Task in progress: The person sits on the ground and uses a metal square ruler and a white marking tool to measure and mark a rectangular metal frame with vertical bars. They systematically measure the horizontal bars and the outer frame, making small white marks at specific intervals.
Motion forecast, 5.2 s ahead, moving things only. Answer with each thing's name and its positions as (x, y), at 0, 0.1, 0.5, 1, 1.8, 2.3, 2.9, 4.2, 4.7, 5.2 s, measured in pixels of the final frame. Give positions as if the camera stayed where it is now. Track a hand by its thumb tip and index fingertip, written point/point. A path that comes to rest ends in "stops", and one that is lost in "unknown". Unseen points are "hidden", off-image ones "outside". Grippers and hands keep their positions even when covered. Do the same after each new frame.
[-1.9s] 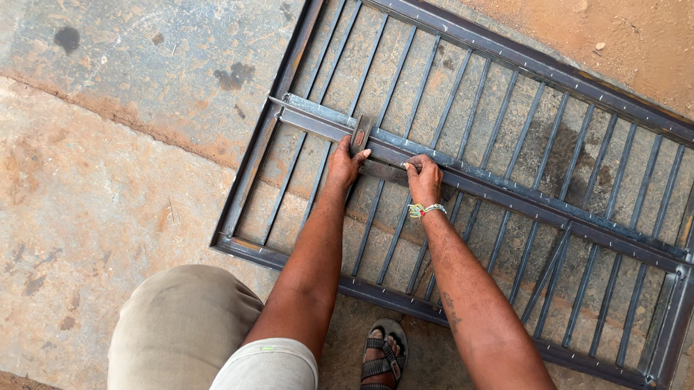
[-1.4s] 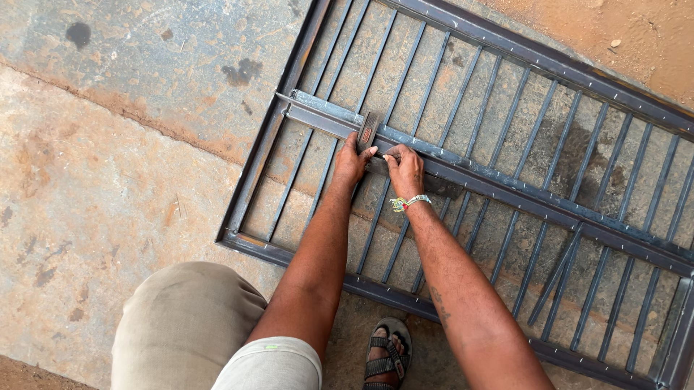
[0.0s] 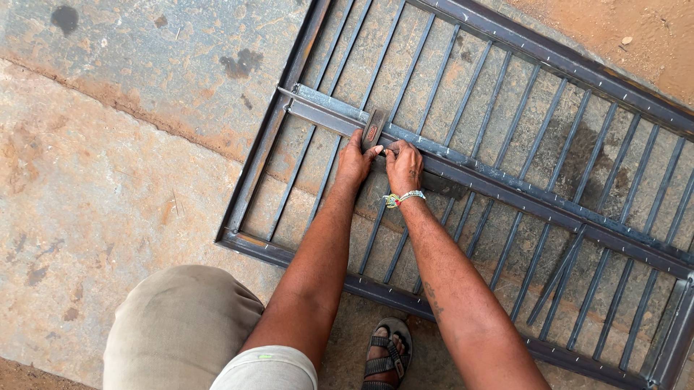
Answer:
metal L-shaped try square: (382, 165) (382, 164) (381, 165) (384, 166) (298, 110) (318, 142) (321, 139) (328, 139) (332, 139) (334, 136)
small white marking chalk: (384, 152) (384, 151) (385, 150) (387, 148) (400, 154) (383, 177) (383, 164) (384, 162) (393, 165) (375, 145)
left hand: (386, 143)/(364, 122) (387, 143)/(363, 121) (388, 142)/(363, 120) (390, 140)/(364, 118) (300, 61)/(275, 42) (296, 104)/(269, 100) (297, 94)/(268, 82) (291, 90)/(265, 89) (295, 93)/(273, 95) (300, 96)/(281, 98)
right hand: (383, 138)/(387, 137) (383, 138)/(387, 137) (386, 137)/(390, 137) (388, 136)/(392, 135) (401, 137)/(403, 136) (386, 162)/(381, 162) (381, 151)/(380, 155) (380, 152)/(381, 151) (390, 157)/(390, 155) (374, 141)/(375, 139)

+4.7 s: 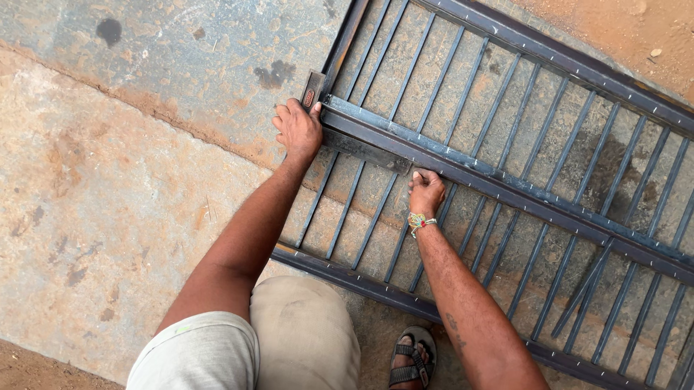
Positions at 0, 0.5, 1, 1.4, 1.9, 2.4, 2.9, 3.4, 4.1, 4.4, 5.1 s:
small white marking chalk: (415, 173) (399, 154) (393, 151) (392, 150) (393, 150) (394, 147) (384, 141) (373, 138) (367, 137) stops
left hand: (321, 102)/(299, 103) (326, 105)/(306, 106) (327, 107)/(310, 108) stops
right hand: (413, 165)/(413, 164) (398, 150)/(399, 148) (392, 143)/(395, 142) (393, 145)/(395, 144) (394, 145)/(395, 142) (395, 144)/(397, 141) (386, 136)/(386, 133) (372, 132)/(375, 131) (364, 133)/(367, 130) stops

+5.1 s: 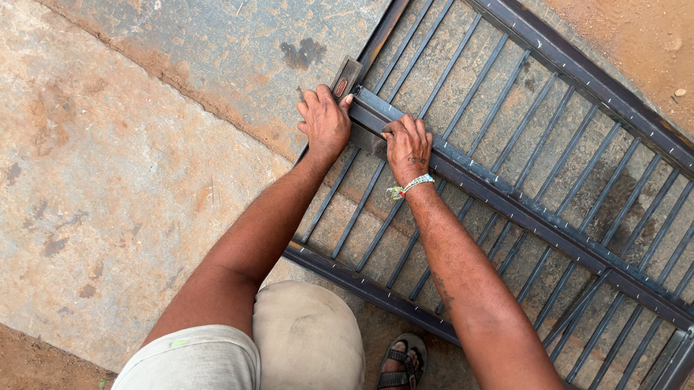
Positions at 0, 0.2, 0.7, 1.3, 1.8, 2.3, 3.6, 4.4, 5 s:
metal L-shaped try square: (367, 141) (366, 140) (366, 141) (366, 141) (366, 140) (367, 140) (403, 245) (413, 243) (399, 214)
left hand: (349, 98)/(330, 96) (349, 99)/(330, 97) (349, 98)/(330, 97) (349, 98)/(329, 96) (349, 100)/(330, 97) (351, 96)/(330, 93) (386, 199)/(367, 195) (424, 272)/(420, 228) (381, 252)/(364, 251)
right hand: (381, 129)/(384, 125) (381, 130)/(384, 125) (381, 130)/(384, 125) (381, 130)/(383, 125) (383, 129)/(383, 122) (385, 124)/(388, 121) (409, 255)/(405, 254) (415, 259)/(426, 251) (425, 207)/(435, 194)

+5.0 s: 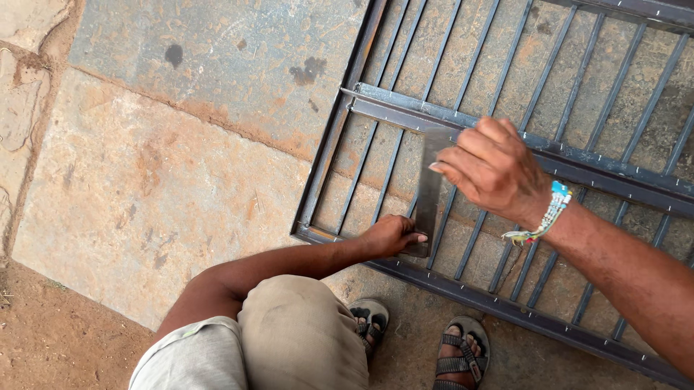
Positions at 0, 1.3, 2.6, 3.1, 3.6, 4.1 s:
metal L-shaped try square: (429, 195) (417, 151) (424, 143) (425, 142) (434, 163) (387, 169)
left hand: (427, 240)/(412, 242) (449, 168)/(451, 173) (446, 161)/(452, 162) (439, 160)/(443, 159) (404, 158)/(403, 160) (418, 199)/(406, 189)
right hand: (439, 176)/(449, 162) (453, 184)/(453, 197) (460, 169)/(459, 181) (461, 169)/(461, 180) (469, 190)/(469, 199) (433, 203)/(429, 213)

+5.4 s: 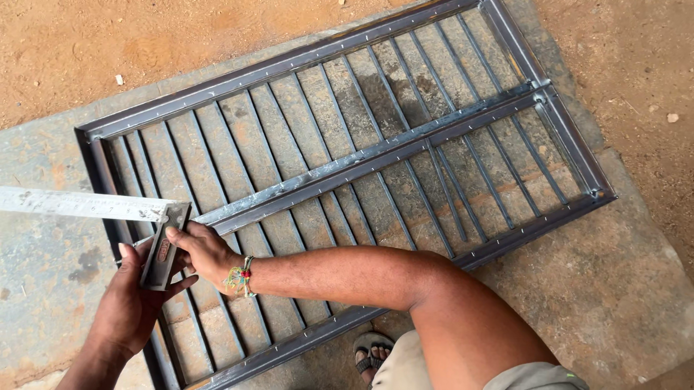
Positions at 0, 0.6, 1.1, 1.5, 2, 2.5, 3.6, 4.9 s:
metal L-shaped try square: (108, 207) (261, 260) (293, 303) (301, 306) (302, 311) (297, 318) (305, 323) (372, 76)
left hand: (124, 244)/(171, 236) (183, 232)/(179, 241) (197, 228)/(195, 232) (190, 227)/(189, 222) (200, 223)/(194, 215) (137, 249)/(145, 231) (239, 353)/(235, 345) (335, 165)/(342, 154)
right hand: (163, 222)/(161, 239) (305, 258)/(311, 266) (329, 297)/(341, 302) (336, 304)/(350, 308) (337, 310)/(352, 313) (342, 316)/(358, 313) (352, 323)/(367, 317) (438, 128)/(444, 143)

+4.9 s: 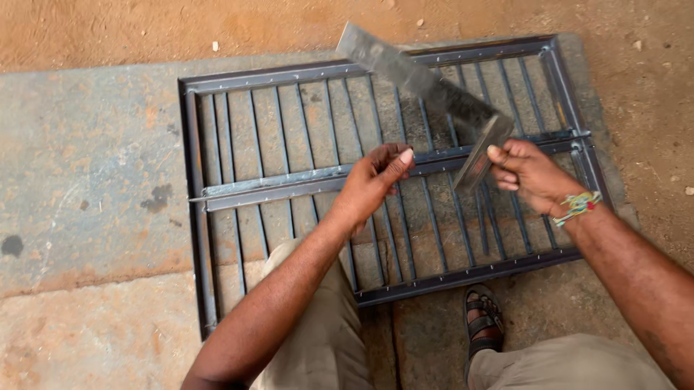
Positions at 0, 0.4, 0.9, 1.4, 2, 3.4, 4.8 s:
metal L-shaped try square: (445, 94) (425, 221) (482, 222) (509, 207) (508, 205) (583, 201) (588, 164)
left hand: (406, 159)/(407, 152) (451, 240)/(438, 239) (454, 206)/(452, 214) (499, 253)/(491, 243) (508, 258)/(502, 249) (498, 207)/(498, 208) (373, 179)/(355, 164)
right hand: (491, 150)/(493, 164) (455, 258)/(453, 266) (516, 246)/(507, 249) (500, 255)/(496, 264) (526, 254)/(506, 252) (562, 212)/(554, 204) (563, 162)/(576, 166)

